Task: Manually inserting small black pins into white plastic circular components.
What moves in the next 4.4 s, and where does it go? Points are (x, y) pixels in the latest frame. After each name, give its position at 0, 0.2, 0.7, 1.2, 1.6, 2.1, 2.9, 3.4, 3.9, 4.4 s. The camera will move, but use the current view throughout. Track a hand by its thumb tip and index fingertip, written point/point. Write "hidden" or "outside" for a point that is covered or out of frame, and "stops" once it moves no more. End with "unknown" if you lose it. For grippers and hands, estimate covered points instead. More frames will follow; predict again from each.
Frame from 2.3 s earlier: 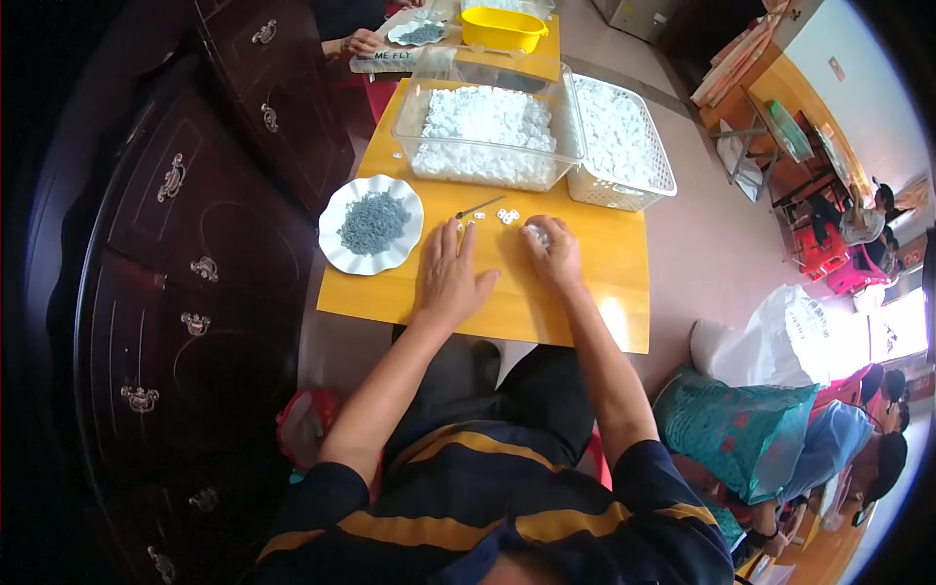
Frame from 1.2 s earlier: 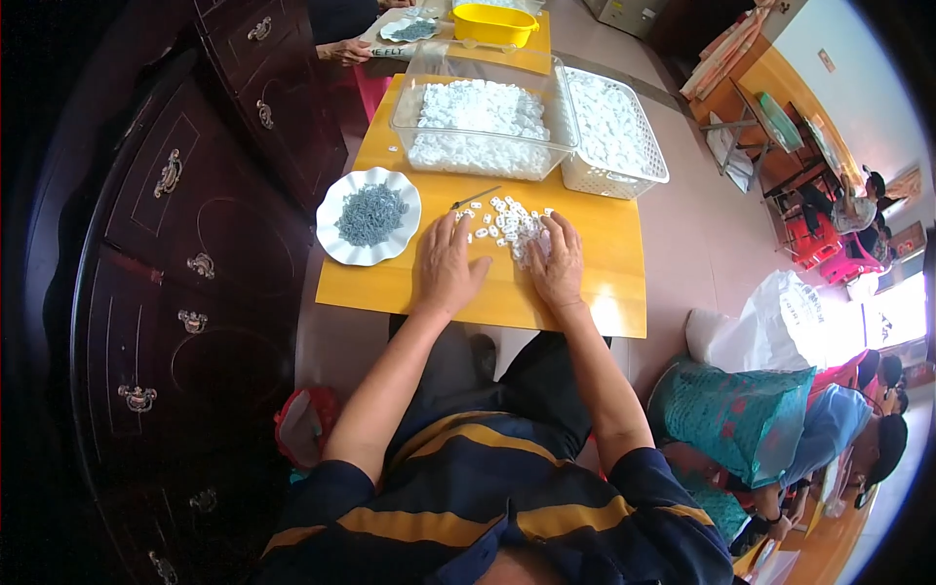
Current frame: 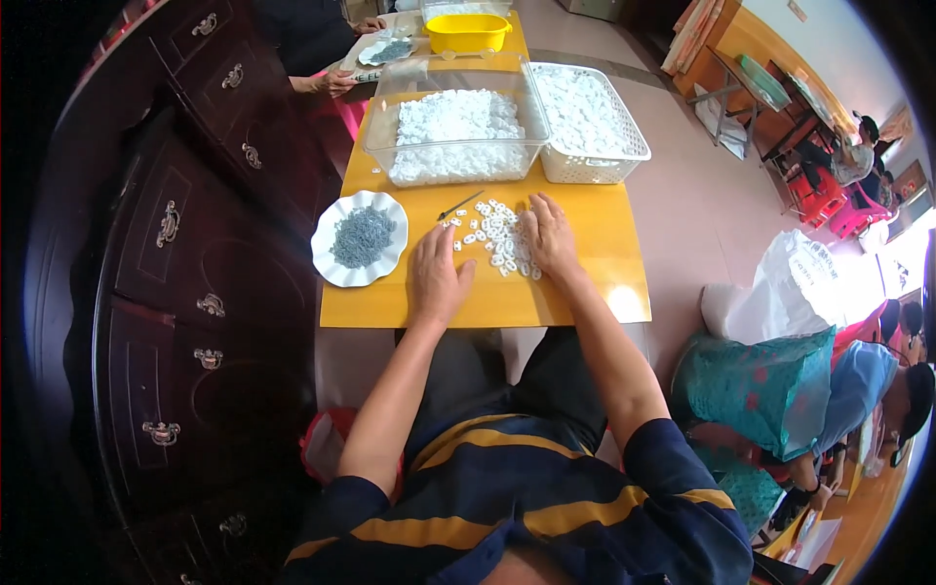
left hand: (469, 261)/(451, 225) (471, 260)/(453, 224) (467, 260)/(448, 225) (465, 261)/(447, 227) (469, 260)/(452, 225) (466, 265)/(449, 229) (407, 294)/(393, 259) (371, 248)/(364, 222) (370, 245)/(370, 232) (363, 231)/(362, 224)
right hand: (531, 213)/(538, 193) (503, 214)/(502, 194) (551, 195)/(534, 190) outside unknown

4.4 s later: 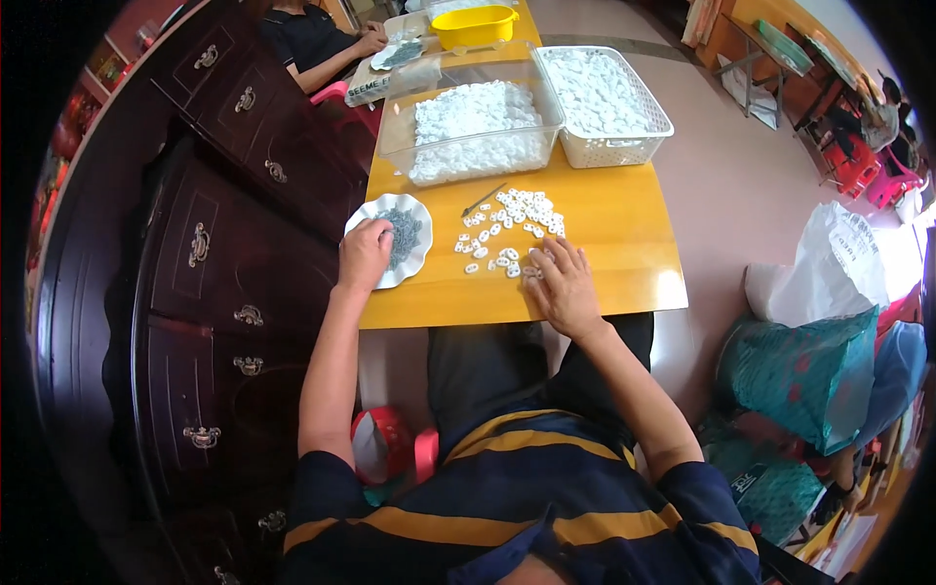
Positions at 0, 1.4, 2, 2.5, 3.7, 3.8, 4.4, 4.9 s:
pinch of small dark pins: (389, 230) (515, 228) (518, 237) stops
left hand: (390, 234)/(389, 227) (508, 233)/(511, 227) (484, 224)/(491, 220) (508, 230)/(509, 221) (487, 242)/(485, 242) stops
right hand: (530, 283)/(532, 255) (556, 266)/(561, 252) (556, 268)/(562, 251) (556, 267)/(562, 251) (578, 267)/(579, 253) (581, 267)/(582, 254) (560, 272)/(562, 265) (528, 289)/(530, 285)

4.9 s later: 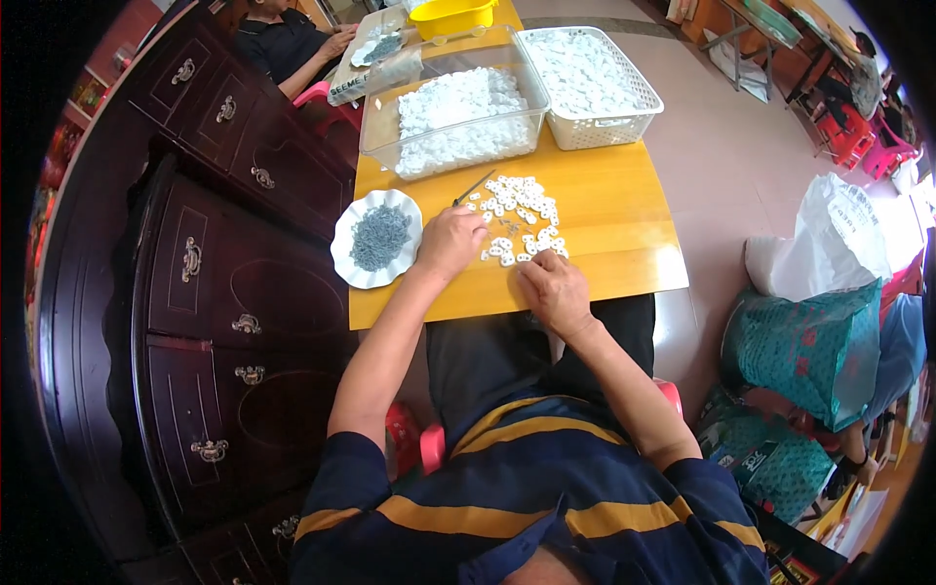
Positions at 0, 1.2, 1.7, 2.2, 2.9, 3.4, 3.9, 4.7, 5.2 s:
white plastic disc: hidden hidden hidden hidden (527, 240) (518, 232) (508, 247) hidden hidden
left hand: (483, 231)/(479, 231) (477, 231)/(472, 230) (475, 235)/(478, 228) (486, 226)/(487, 221) (497, 223)/(501, 215) (509, 231)/(512, 219) (502, 243)/(498, 245) (488, 274)/(489, 276) (548, 297)/(547, 297)
right hand: (524, 277)/(526, 273) (526, 277)/(535, 272) (526, 276)/(539, 271) (533, 272)/(537, 270) (532, 249)/(535, 241) (517, 240)/(518, 234) (511, 253)/(518, 254) (550, 238)/(555, 237) (577, 286)/(573, 293)

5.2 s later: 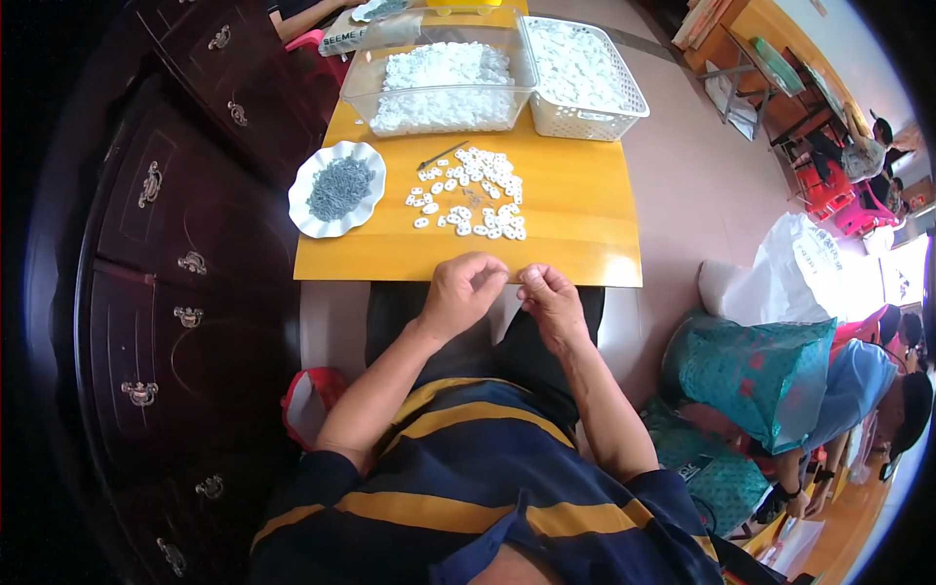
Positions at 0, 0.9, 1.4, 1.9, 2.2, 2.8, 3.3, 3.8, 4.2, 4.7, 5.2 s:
white plastic disc: hidden hidden hidden hidden hidden (461, 209) (501, 286) (509, 296) (494, 298) stops
left hand: (501, 273)/(499, 273) (523, 310)/(522, 311) (524, 309)/(522, 308) (519, 307)/(518, 306) (495, 266)/(495, 252) (474, 230)/(472, 224) (496, 286)/(503, 279) (508, 304)/(513, 290) (498, 304)/(502, 291) (498, 304)/(502, 297) (501, 311)/(504, 291)
right hand: (531, 268)/(525, 274) (541, 309)/(540, 304) (539, 311)/(536, 307) (529, 309)/(526, 304) (544, 295)/(542, 292) (546, 296)/(545, 293) (540, 297)/(538, 294) (539, 300)/(538, 296) (542, 298)/(539, 295) (536, 300)/(535, 298) (527, 306)/(527, 302)

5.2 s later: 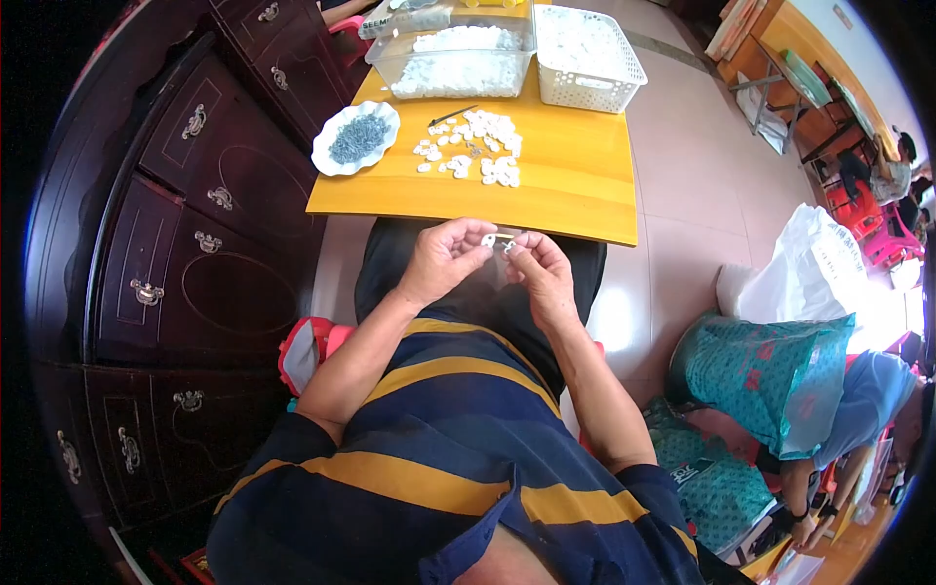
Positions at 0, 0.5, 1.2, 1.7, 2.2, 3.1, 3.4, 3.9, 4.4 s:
white plastic disc: (509, 246) (506, 250) (501, 256) (497, 258) (494, 261) (498, 255) (497, 258) (497, 259) (497, 245)
white plastic disc: (488, 240) (493, 244) (492, 247) (491, 252) (490, 256) (495, 255) (496, 258) (496, 257) (495, 244)
left hand: (487, 249)/(492, 232) (491, 253)/(498, 233) (489, 257)/(497, 238) (487, 260)/(494, 242) (488, 262)/(494, 247) (501, 268)/(501, 240) (501, 265)/(500, 248) (498, 265)/(498, 249) (497, 248)/(499, 235)
right hand: (514, 247)/(515, 244) (511, 252)/(509, 247) (506, 256)/(503, 254) (501, 260)/(499, 258) (499, 263)/(497, 261) (506, 251)/(499, 255) (508, 250)/(499, 255) (505, 252)/(499, 260) (509, 254)/(498, 263)

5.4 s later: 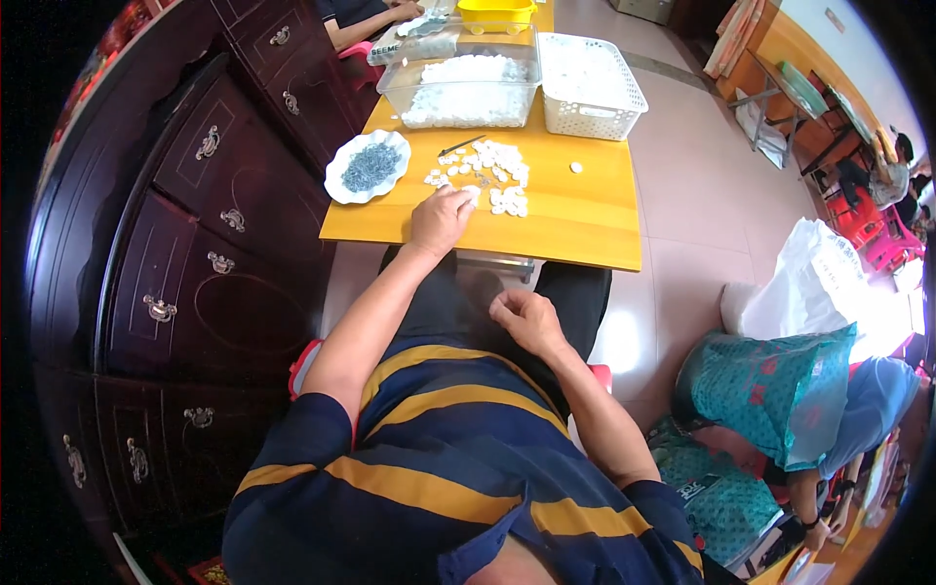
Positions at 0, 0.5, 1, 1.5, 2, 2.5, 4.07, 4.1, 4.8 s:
white plastic disc: (472, 195) (484, 215) (527, 268) (517, 276) (517, 275) (514, 276) (517, 271) stops
small dark pin: hidden hidden hidden hidden (484, 188) hidden (518, 265) stops
left hand: (471, 205)/(471, 196) (483, 220)/(481, 219) (517, 264)/(519, 265) (483, 213)/(481, 187) (485, 214)/(486, 197) (484, 255)/(485, 237) (512, 263)/(516, 267) (512, 263)/(516, 267) (509, 264)/(513, 259)
right hand: (494, 306)/(499, 307) (503, 285)/(498, 289) (526, 269)/(521, 275) stops

